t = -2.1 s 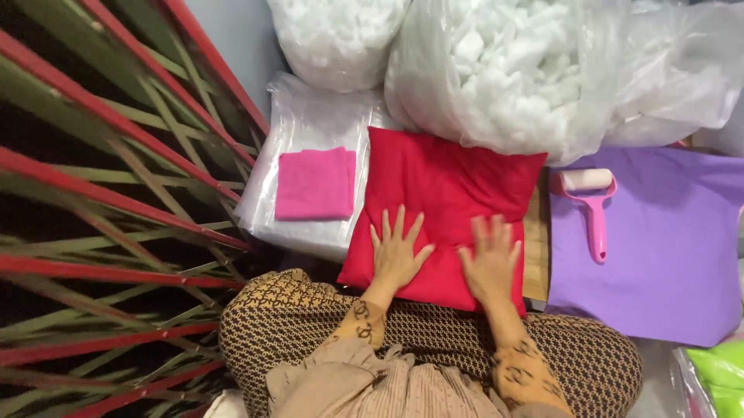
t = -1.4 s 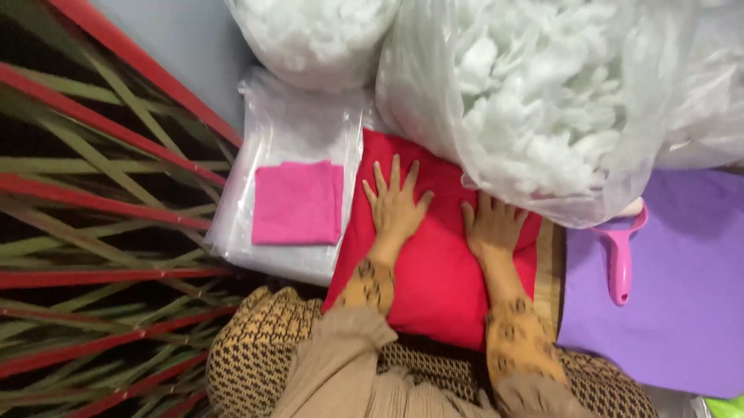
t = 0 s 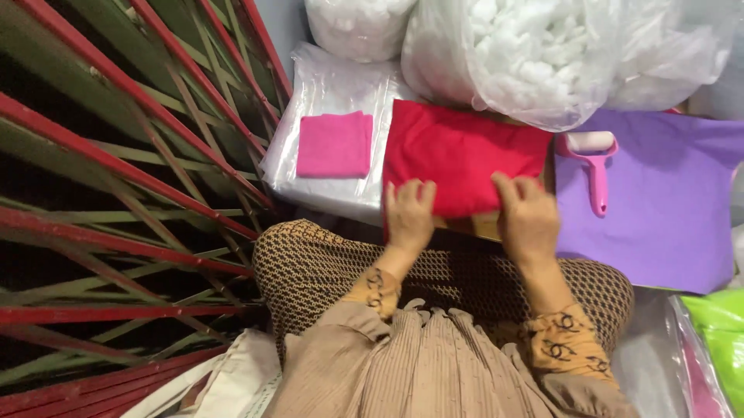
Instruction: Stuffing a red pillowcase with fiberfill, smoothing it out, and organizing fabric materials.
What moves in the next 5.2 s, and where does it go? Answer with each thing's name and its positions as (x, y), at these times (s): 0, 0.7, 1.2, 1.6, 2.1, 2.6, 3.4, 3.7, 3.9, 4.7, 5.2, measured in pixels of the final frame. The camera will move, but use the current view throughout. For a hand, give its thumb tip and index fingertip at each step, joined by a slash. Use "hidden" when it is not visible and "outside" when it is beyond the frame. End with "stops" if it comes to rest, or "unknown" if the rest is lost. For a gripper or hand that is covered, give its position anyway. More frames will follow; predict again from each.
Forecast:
red stuffed pillow: (463, 163) (479, 185) (453, 183) (454, 175) (454, 176) (575, 202) (674, 194) (647, 179) (606, 193) stops
small pink cloth: (335, 145) (335, 145) (335, 145) (335, 145) (335, 145) (335, 145) (335, 145) (335, 145) (335, 145) (366, 135) (382, 140)
left hand: (427, 201)/(432, 184) (409, 81)/(406, 55) (444, 184)/(428, 158) (449, 148)/(436, 121) (417, 165)/(405, 148) (514, 188)/(525, 166) (629, 225)/(636, 196) (547, 203)/(546, 183) (411, 199)/(404, 182) (372, 187)/(362, 163) (350, 157)/(338, 142)
right hand: (510, 196)/(495, 179) (600, 87)/(599, 90) (466, 180)/(478, 162) (465, 151)/(481, 133) (473, 182)/(494, 165) (604, 209)/(606, 188) (651, 201)/(670, 189) (598, 184)/(603, 167) (446, 187)/(444, 171) (369, 164)/(373, 167) (383, 163)/(381, 158)

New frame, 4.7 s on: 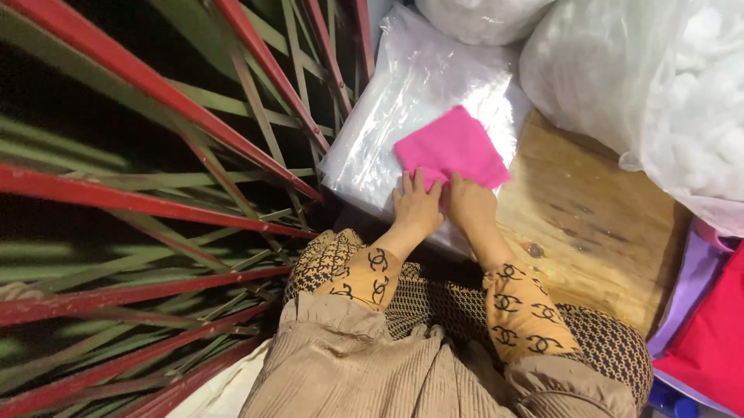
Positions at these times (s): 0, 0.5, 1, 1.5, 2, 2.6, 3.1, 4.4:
small pink cloth: (451, 149) (466, 153) (513, 153) (521, 191) (559, 275) (568, 212) (612, 235) (614, 218)
clear plastic bag: hidden hidden (418, 139) (452, 155) (474, 185) (524, 217) (542, 218) (546, 219)
left hand: (442, 215)/(436, 180) (426, 173)/(414, 150) (452, 204)/(459, 194) (432, 202)/(408, 179) (519, 271)/(528, 254) (491, 252)/(484, 215) (500, 252)/(489, 214) (505, 252)/(493, 212)
right hand: (445, 186)/(449, 188) (459, 180)/(458, 174) (529, 177)/(533, 169) (496, 213)/(488, 197) (594, 239)/(586, 210) (519, 261)/(527, 232) (551, 276)/(552, 256) (579, 244)/(593, 220)

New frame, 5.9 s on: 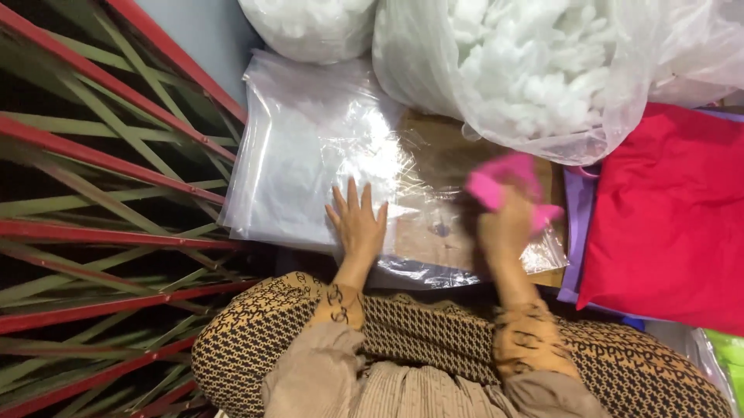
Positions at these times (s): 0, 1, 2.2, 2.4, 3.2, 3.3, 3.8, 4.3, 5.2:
small pink cloth: (511, 189) (477, 157) (526, 227) (444, 237) (525, 227) (507, 232) (524, 214) (522, 188) (489, 203)
clear plastic bag: (448, 197) (431, 193) (425, 191) (424, 196) (422, 195) (424, 195) (423, 193) (426, 195) (433, 200)
left hand: (387, 204)/(368, 185) (385, 171)/(370, 148) (414, 227)/(395, 197) (406, 226)/(395, 197) (415, 227)/(396, 198) (414, 226)/(396, 197) (411, 223)/(394, 200) (403, 210)/(386, 187) (459, 225)/(452, 187)
right hand: (496, 218)/(495, 198) (488, 166)/(489, 160) (516, 262)/(519, 218) (444, 278)/(418, 240) (509, 266)/(517, 224) (477, 264)/(475, 222) (512, 237)/(517, 206) (499, 204)/(504, 170) (472, 241)/(467, 200)

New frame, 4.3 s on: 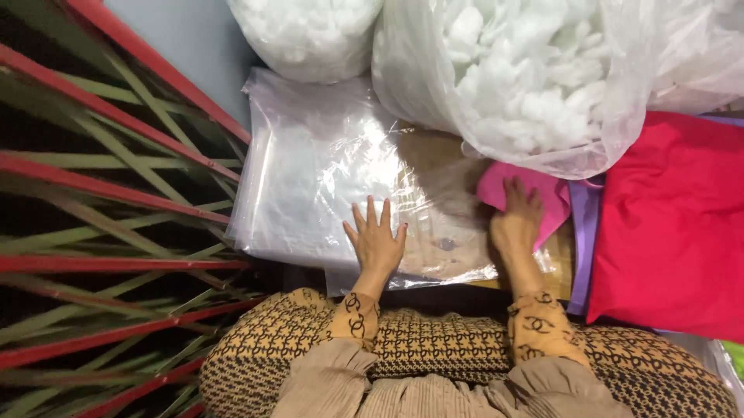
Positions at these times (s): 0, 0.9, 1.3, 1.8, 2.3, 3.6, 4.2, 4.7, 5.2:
small pink cloth: (524, 197) (491, 215) (477, 236) (513, 210) (528, 190) (513, 237) (411, 203) (452, 204) (596, 327)
clear plastic bag: (428, 209) (434, 214) (443, 239) (437, 234) (426, 231) (432, 233) (430, 231) (469, 224) (539, 235)
left hand: (405, 226)/(387, 202) (462, 238)/(453, 200) (422, 230)/(402, 201) (409, 215)/(389, 195) (412, 191)/(391, 169) (445, 237)/(425, 206) (382, 225)/(353, 206) (429, 258)/(399, 223) (389, 251)/(373, 238)
right hand: (502, 214)/(506, 180) (477, 253)/(469, 212) (433, 266)/(444, 224) (506, 200)/(516, 180) (497, 159)/(499, 164) (497, 253)/(495, 239) (398, 200)/(387, 151) (451, 174)/(461, 184) (593, 259)/(605, 207)

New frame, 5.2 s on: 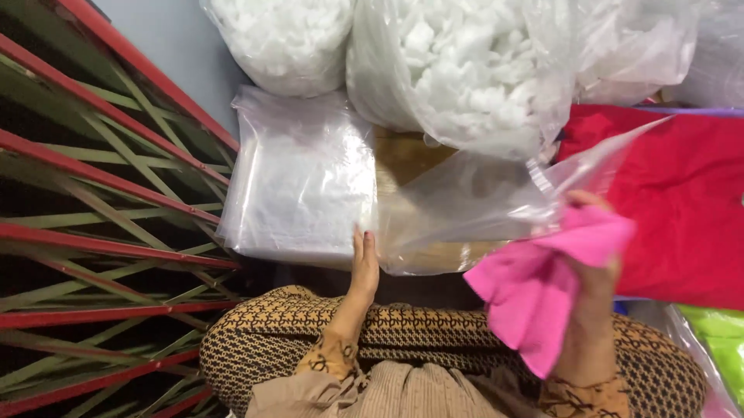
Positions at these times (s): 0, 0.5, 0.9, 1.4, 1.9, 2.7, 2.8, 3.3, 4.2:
small pink cloth: (546, 279) (676, 324) (567, 295) (409, 284) (504, 217) (509, 190) (459, 204) (498, 232) (450, 221)
clear plastic bag: (494, 203) (458, 221) (430, 264) (326, 201) (429, 201) (414, 192) (413, 198) (420, 203) (407, 213)
left hand: (367, 231)/(355, 224) (377, 210)/(387, 199) (413, 285)/(436, 273) (312, 95)/(323, 94) (393, 213)/(371, 195) (378, 205)/(359, 183) (383, 213)/(361, 192) (381, 228)/(359, 207) (389, 230)/(366, 206)
right hand: (538, 217)/(548, 175) (691, 323)/outside (544, 267)/(514, 216) (403, 238)/(397, 242) (512, 195)/(554, 191) (499, 188)/(507, 171) (441, 213)/(447, 191) (477, 235)/(489, 212) (428, 234)/(437, 214)

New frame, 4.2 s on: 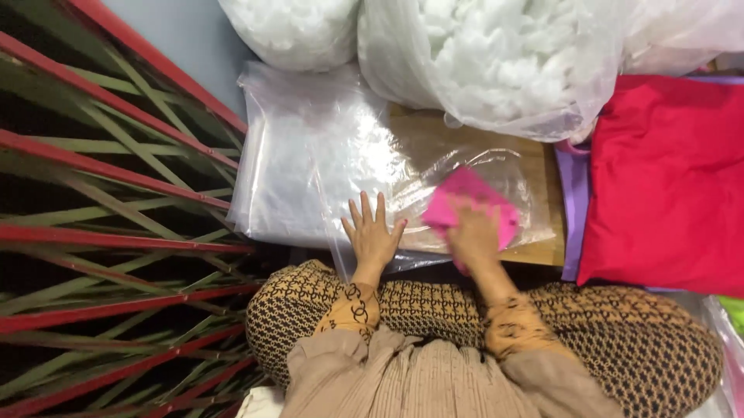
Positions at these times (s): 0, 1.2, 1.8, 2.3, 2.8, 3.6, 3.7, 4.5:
small pink cloth: (470, 211) (447, 180) (442, 149) (419, 138) (447, 171) (523, 216) (512, 206) (473, 182)
clear plastic bag: (424, 203) (419, 204) (419, 201) (418, 198) (414, 196) (420, 196) (416, 199) (417, 183)
left hand: (405, 222)/(381, 196) (388, 209)/(362, 186) (377, 175)/(355, 156) (387, 169)/(368, 150) (406, 181)/(384, 161) (425, 219)/(402, 195) (434, 219)/(413, 193) (452, 170)/(441, 147)
right hand: (446, 225)/(456, 203) (432, 206)/(423, 183) (431, 172)/(424, 153) (407, 155)/(387, 137) (441, 189)/(434, 173) (515, 234)/(518, 209) (509, 239)/(510, 207) (478, 177)/(479, 161)

